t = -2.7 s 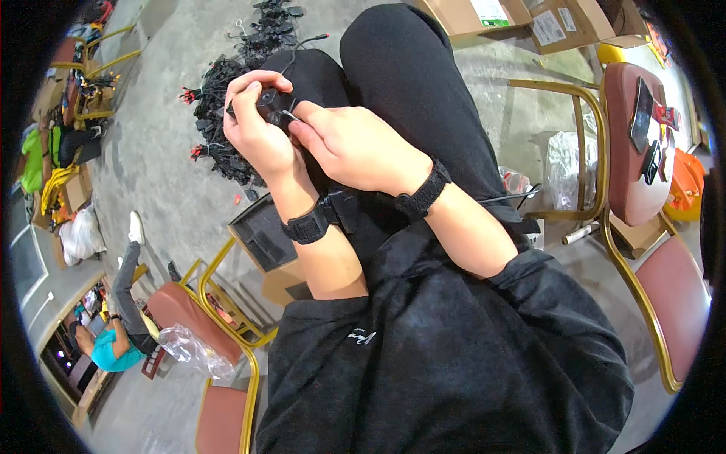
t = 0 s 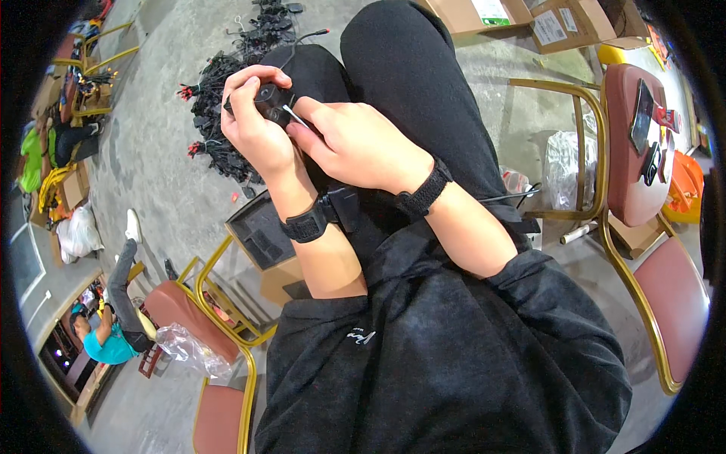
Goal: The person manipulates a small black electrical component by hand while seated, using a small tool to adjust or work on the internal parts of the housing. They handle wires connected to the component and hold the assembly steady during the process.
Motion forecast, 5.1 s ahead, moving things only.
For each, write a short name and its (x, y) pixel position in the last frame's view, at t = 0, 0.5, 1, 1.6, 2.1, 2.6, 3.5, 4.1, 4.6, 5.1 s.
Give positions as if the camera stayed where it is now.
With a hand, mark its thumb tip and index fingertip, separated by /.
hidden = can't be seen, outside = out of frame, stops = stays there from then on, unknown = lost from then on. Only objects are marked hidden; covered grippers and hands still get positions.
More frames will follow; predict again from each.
small black wired electrical component: (268, 101) (267, 101) (269, 101) (267, 100) (272, 100) (273, 98) (279, 124) (292, 148) (231, 147) (254, 151)
small metal screwdriver: (298, 119) (301, 122) (302, 124) (299, 122) (301, 119) (298, 114) hidden hidden (264, 160) (283, 147)
left hand: (248, 80)/(270, 72) (247, 78)/(269, 70) (248, 77)/(269, 68) (243, 77)/(268, 65) (251, 79)/(272, 68) (255, 78)/(273, 70) (264, 101)/(282, 90) (268, 122)/(289, 113) (204, 131)/(219, 118) (225, 135)/(242, 122)
right hand: (296, 132)/(309, 125) (297, 132)/(309, 124) (297, 132)/(309, 126) (297, 136)/(310, 125) (299, 132)/(312, 127) (300, 128)/(312, 126) (298, 140)/(305, 142) (306, 153)/(310, 160) (270, 173)/(271, 172) (287, 160)/(290, 158)

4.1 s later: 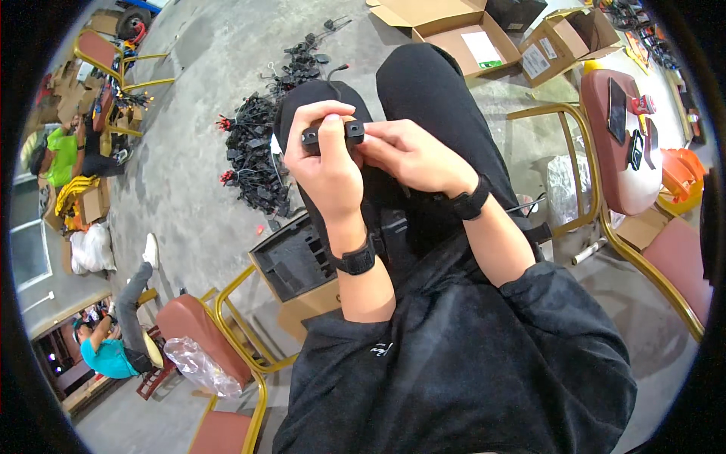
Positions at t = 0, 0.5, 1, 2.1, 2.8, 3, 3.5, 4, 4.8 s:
small black wired electrical component: (344, 134) (283, 149) (306, 149) (328, 117) (324, 122) (322, 124) (330, 119) (322, 125) (329, 119)
small metal screwdriver: hidden (312, 157) (330, 145) (352, 119) (344, 130) (342, 134) (350, 126) stops
left hand: (329, 114)/(343, 110) (262, 133)/(276, 125) (284, 134)/(298, 126) (314, 105)/(324, 101) (309, 106)/(322, 103) (308, 108)/(319, 105) (320, 103)/(331, 101) (307, 109)/(318, 105) (318, 103)/(330, 99)
right hand: (352, 141)/(351, 155) (318, 165)/(316, 170) (334, 153)/(334, 156) (361, 113)/(356, 131) (353, 132)/(349, 136) (352, 133)/(348, 138) (360, 123)/(354, 142) (357, 132)/(353, 133) (356, 123)/(355, 135)

